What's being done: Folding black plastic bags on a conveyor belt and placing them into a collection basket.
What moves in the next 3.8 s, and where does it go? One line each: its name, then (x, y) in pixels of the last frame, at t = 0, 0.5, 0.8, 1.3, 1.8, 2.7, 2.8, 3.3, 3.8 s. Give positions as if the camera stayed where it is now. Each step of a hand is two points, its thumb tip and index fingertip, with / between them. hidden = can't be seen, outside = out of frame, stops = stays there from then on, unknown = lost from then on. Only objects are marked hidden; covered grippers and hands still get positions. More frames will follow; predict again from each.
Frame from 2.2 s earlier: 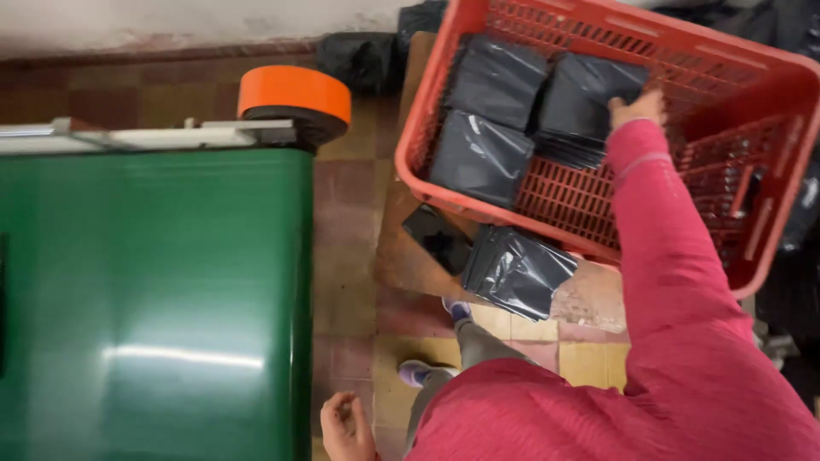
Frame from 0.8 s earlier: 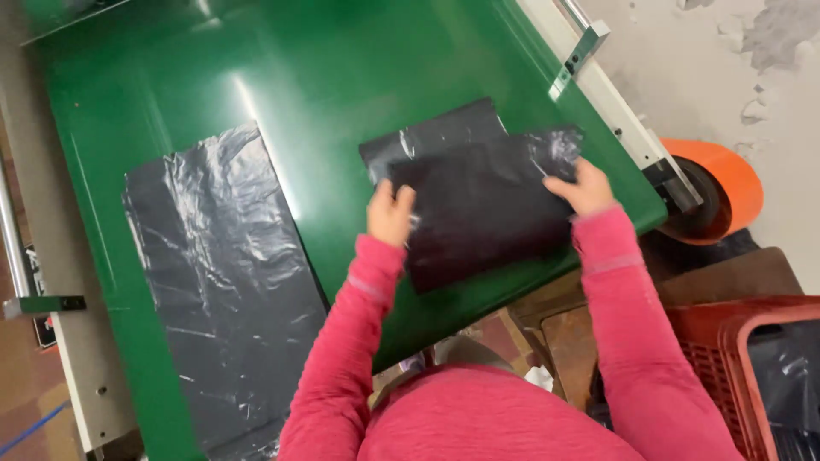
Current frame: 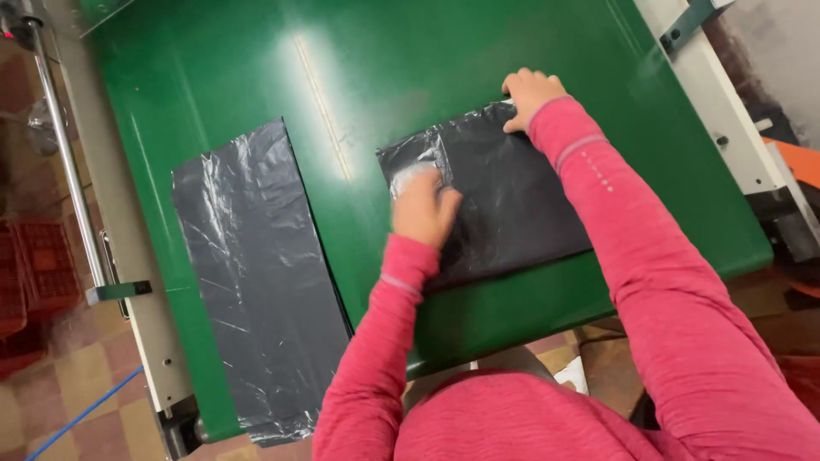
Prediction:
black plastic bag: (493, 199) (470, 236) (463, 252) (509, 252) (503, 270) stops
black plastic bag: (256, 282) (256, 282) (256, 282) (256, 282) (256, 282) (297, 324) (291, 323) (270, 298) (311, 265)
left hand: (448, 188)/(431, 171) (380, 221)/(432, 212) (409, 283)/(392, 254) (468, 261)/(468, 265) (450, 300)/(435, 275) outside/(265, 457) outside/(268, 457) (208, 458)/(204, 446) (185, 247)/(174, 238)
right hand: (506, 126)/(506, 85) (540, 233)/(532, 230) (540, 268)/(527, 255) (526, 298)/(524, 293) (556, 284)/(569, 276) (344, 425)/(318, 421) (339, 432)/(315, 428) (309, 393)/(300, 382) (261, 214)/(253, 185)

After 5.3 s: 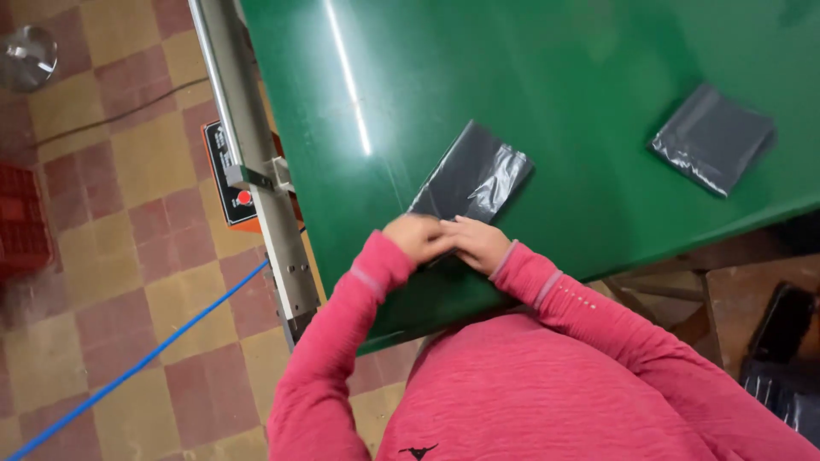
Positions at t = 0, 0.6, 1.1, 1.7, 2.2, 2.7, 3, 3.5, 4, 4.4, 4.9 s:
black plastic bag: (712, 140) (712, 140) (738, 136) (716, 149) outside outside outside outside hidden hidden hidden
black plastic bag: (471, 186) (496, 185) (763, 124) (730, 142) outside outside outside outside hidden hidden hidden
black plastic bag: hidden hidden hidden hidden hidden hidden hidden outside (752, 135) (757, 178) (707, 104)
left hand: (443, 236)/(444, 237) (480, 168)/(464, 163) (735, 104)/(708, 101) (719, 123)/(687, 106) (791, 297)/outside outside (711, 348)/(706, 335) (679, 344)/(679, 324) (678, 255)/(701, 224) (792, 265)/(791, 252) (594, 99)/(575, 96)
right hand: (455, 249)/(441, 232) (513, 200)/(510, 194) (784, 135)/outside (739, 145)/(784, 125) (819, 318)/outside outside outside outside (666, 247)/(665, 232) outside (746, 139)/(746, 132)

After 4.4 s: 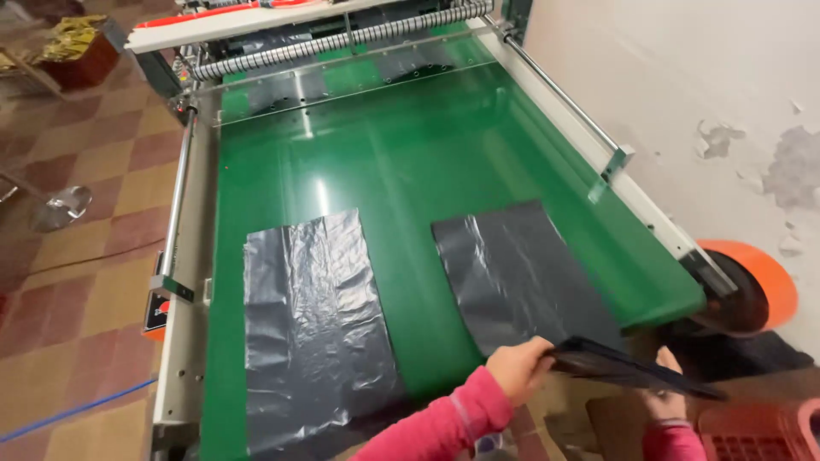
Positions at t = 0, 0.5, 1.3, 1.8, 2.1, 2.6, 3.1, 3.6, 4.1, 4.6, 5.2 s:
black plastic bag: (532, 295) (518, 248) (523, 236) (524, 269) (530, 261) (545, 283) (545, 279) stops
black plastic bag: (318, 336) (318, 336) (318, 336) (318, 336) (318, 336) (318, 336) (318, 336) (318, 336) (331, 329) (331, 335) (326, 288)
left hand: (549, 359)/(548, 349) (451, 243)/(440, 241) (524, 257)/(515, 243) (431, 277)/(458, 280) (487, 304)/(466, 279) (518, 278)/(515, 293) (511, 270)/(496, 268) (298, 437)/(285, 439) (277, 448)/(272, 454) (291, 440)/(285, 437) (254, 301)/(257, 299)
right hand: (652, 361)/(652, 354) (576, 277)/(579, 273) (538, 215)/(538, 195) (587, 282)/(578, 272) (583, 288)/(573, 276) (545, 331)/(539, 321) (581, 314)/(581, 311) (434, 393)/(430, 392) (421, 385)/(420, 381) (424, 388)/(424, 379) (384, 241)/(379, 252)

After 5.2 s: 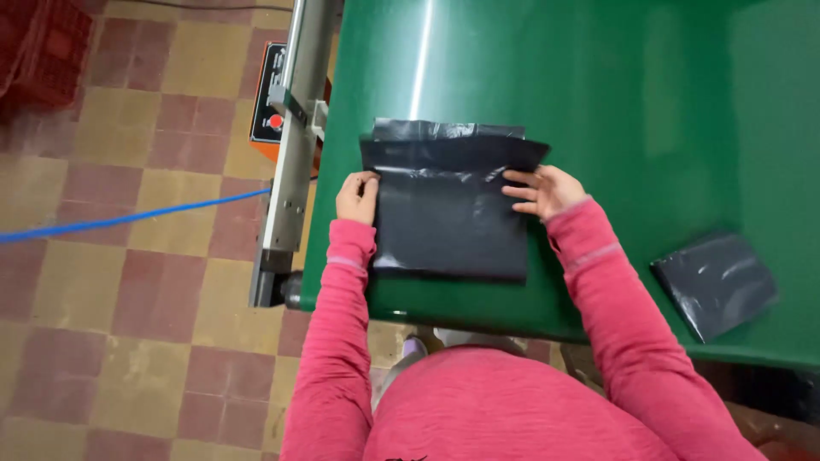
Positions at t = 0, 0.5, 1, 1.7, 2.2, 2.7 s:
black plastic bag: (715, 284) (715, 284) (715, 284) (715, 284) (715, 284) (699, 283)
black plastic bag: (451, 199) (452, 195) (427, 235) (487, 253) (539, 280) (720, 284)
left hand: (371, 185)/(375, 183) (418, 183)/(408, 164) (347, 216)/(357, 198) (449, 223)/(451, 238) (524, 251)/(525, 243) (719, 259)/(700, 249)
right hand: (542, 170)/(528, 179) (497, 147)/(504, 129) (483, 270)/(474, 260) (467, 297)/(467, 289) (538, 293)/(547, 294) (738, 300)/(788, 306)

